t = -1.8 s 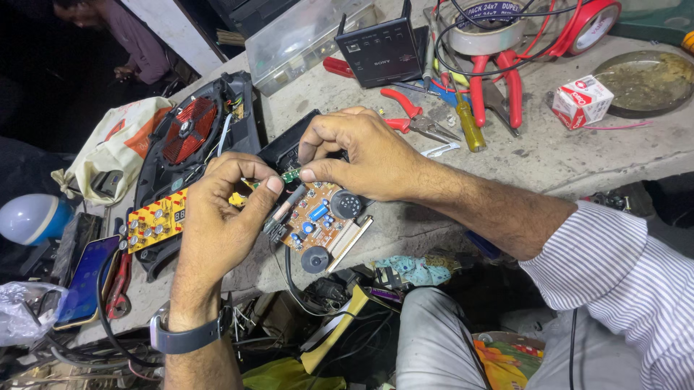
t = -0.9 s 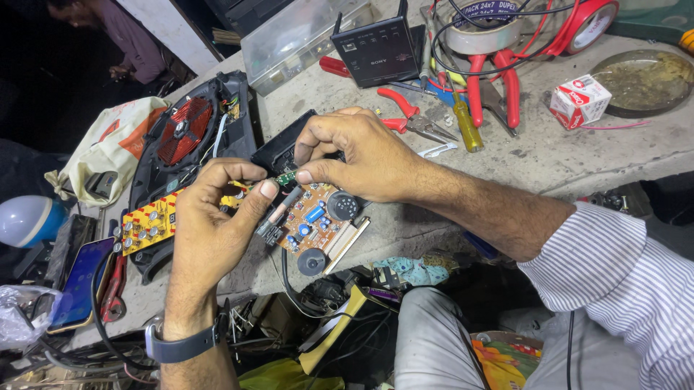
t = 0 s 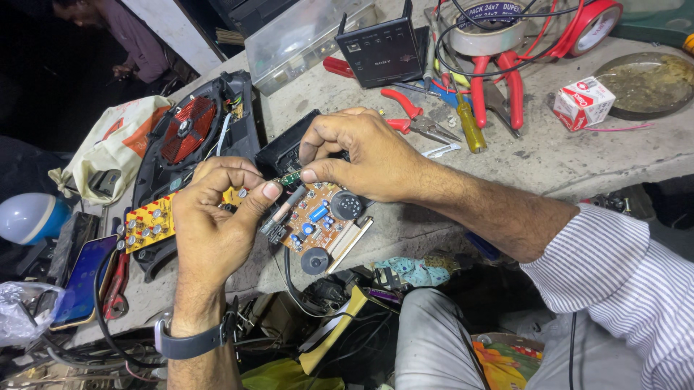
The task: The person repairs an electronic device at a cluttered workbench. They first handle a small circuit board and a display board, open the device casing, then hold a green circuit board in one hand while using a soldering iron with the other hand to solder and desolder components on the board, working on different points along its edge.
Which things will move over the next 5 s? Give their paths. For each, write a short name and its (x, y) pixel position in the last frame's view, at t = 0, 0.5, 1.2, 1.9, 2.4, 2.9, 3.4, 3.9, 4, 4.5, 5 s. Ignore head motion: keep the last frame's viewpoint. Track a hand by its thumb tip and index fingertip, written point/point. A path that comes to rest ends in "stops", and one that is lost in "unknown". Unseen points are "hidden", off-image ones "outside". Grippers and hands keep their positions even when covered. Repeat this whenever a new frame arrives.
brown and green circuit board assembly with knobs: (320, 222) (326, 221) (334, 213) (344, 207) stops
left hand: (276, 189)/(261, 187) (275, 191)/(267, 183) (278, 181)/(278, 174) (287, 178)/(251, 134) (316, 210)/(253, 167) (310, 205)/(253, 167) (309, 205)/(244, 165) (310, 203)/(253, 163) (311, 203)/(254, 164) (311, 201)/(255, 158) (312, 203)/(247, 165)
right hand: (305, 178)/(312, 159) (308, 173)/(316, 159) (325, 164)/(327, 149) (337, 162)/(336, 145) (335, 162)/(332, 143) (329, 167)/(328, 148) stops

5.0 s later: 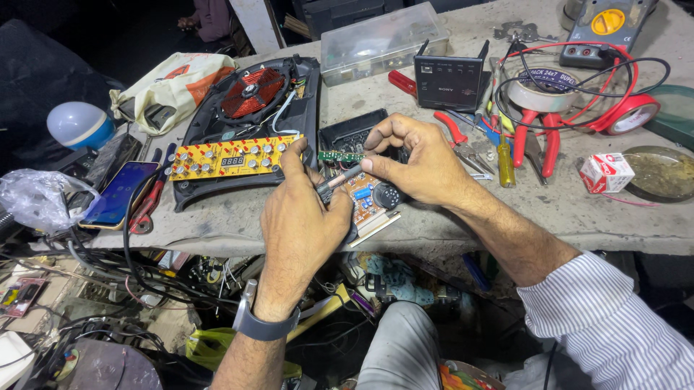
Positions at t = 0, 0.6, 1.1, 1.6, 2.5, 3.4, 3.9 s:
left hand: (340, 192)/(295, 140) (346, 188)/(297, 137) (352, 183)/(299, 136) stops
right hand: (364, 164)/(370, 147) (365, 165)/(369, 147) (365, 165)/(378, 145) (366, 163)/(379, 142) (356, 162)/(369, 141) (362, 167)/(357, 153) (362, 167)/(354, 146)

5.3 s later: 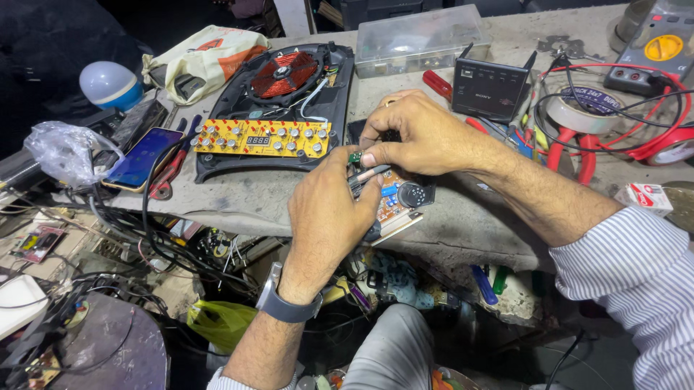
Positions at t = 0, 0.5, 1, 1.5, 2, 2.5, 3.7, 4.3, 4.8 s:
brown and green circuit board assembly with knobs: (391, 198) (376, 204) (374, 205) (373, 205) (370, 206) (368, 206) (364, 207) stops
left hand: (378, 179)/(354, 150) (365, 184)/(338, 150) (365, 186)/(340, 155) (362, 189)/(336, 158) (349, 201)/(310, 147) (344, 196)/(309, 147) (339, 197)/(289, 140) stops
right hand: (366, 163)/(367, 149) (349, 168)/(353, 155) (346, 170)/(352, 158) (343, 172)/(347, 161) (345, 171)/(346, 156) (343, 173)/(348, 157) (336, 169)/(341, 156) (332, 169)/(335, 151) (331, 167)/(335, 154)

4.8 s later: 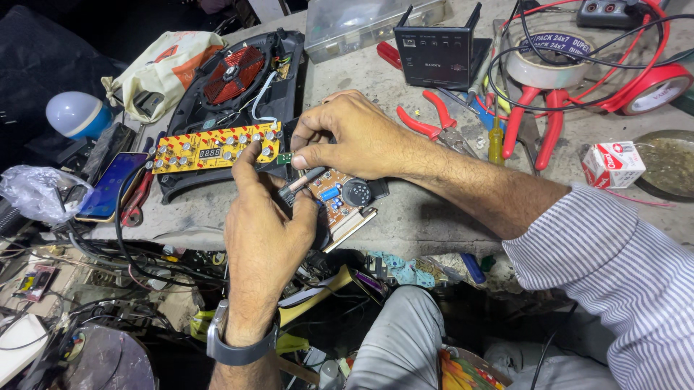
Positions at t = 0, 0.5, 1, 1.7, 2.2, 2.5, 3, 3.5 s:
brown and green circuit board assembly with knobs: (333, 199) (332, 201) (334, 200) (344, 203) (343, 201) (352, 197) (371, 192) (406, 208)
black plastic device casing: (290, 132) (290, 132) (290, 132) (290, 132) (290, 132) (324, 141) (351, 137) (332, 155)
left hand: (304, 194)/(248, 144) (304, 194)/(250, 146) (305, 192)/(251, 147) (320, 201)/(260, 158) (285, 173)/(266, 151) (316, 145)/(315, 125) (356, 154)/(363, 119) (389, 160)/(392, 134)
right hand: (293, 165)/(297, 150) (295, 169)/(299, 152) (298, 167)/(300, 148) (308, 148)/(316, 151) (342, 97)/(323, 107) (388, 58)/(366, 63) (440, 103)/(442, 72) (391, 279)/(459, 170)

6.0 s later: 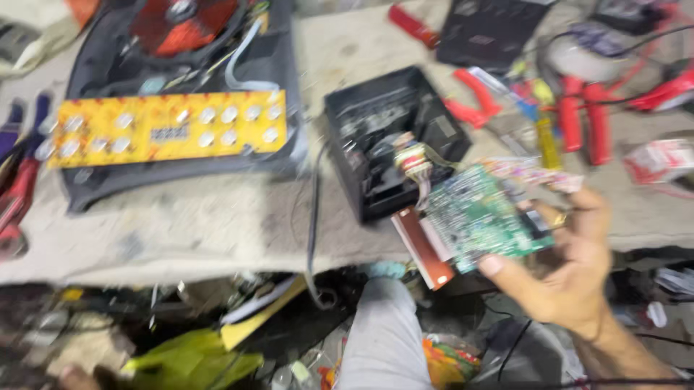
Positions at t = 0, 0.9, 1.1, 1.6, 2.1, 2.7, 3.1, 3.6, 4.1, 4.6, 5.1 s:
brown and green circuit board assembly with knobs: (477, 220) (457, 241) (457, 241) hidden hidden hidden hidden hidden hidden hidden hidden
right hand: (489, 260)/(551, 182) (609, 177)/(641, 153) (584, 196)/(618, 172) (629, 191)/(645, 182) (446, 45)/(439, 5) outside (445, 20)/(439, 22) (454, 20)/(441, 28) (450, 19)/(434, 8) (447, 25)/(432, 14) (435, 31)/(422, 41)

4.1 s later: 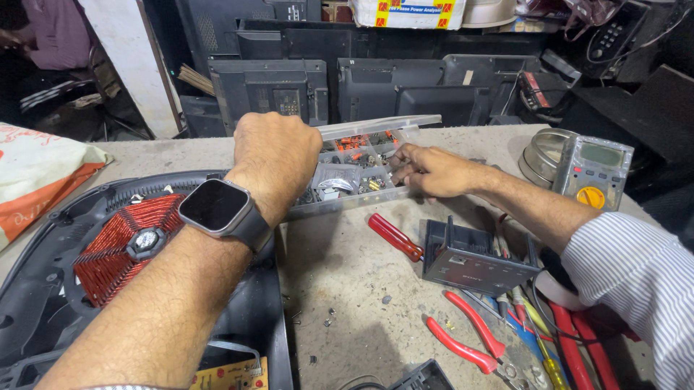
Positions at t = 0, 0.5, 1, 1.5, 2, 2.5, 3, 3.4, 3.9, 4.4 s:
left hand: (297, 157)/(294, 158) (294, 159)/(292, 159) (292, 157)/(289, 156) (289, 154)/(287, 151) (290, 151)/(285, 149) (289, 145)/(287, 141) (288, 139)/(284, 137) stops
right hand: (412, 179)/(396, 167) (410, 184)/(395, 172) (400, 189)/(389, 193) (400, 183)/(395, 192) (404, 181)/(395, 183) (396, 185)/(399, 183) (398, 184)/(396, 181) (402, 173)/(403, 174) (406, 186)/(410, 184) (398, 199)/(411, 190)

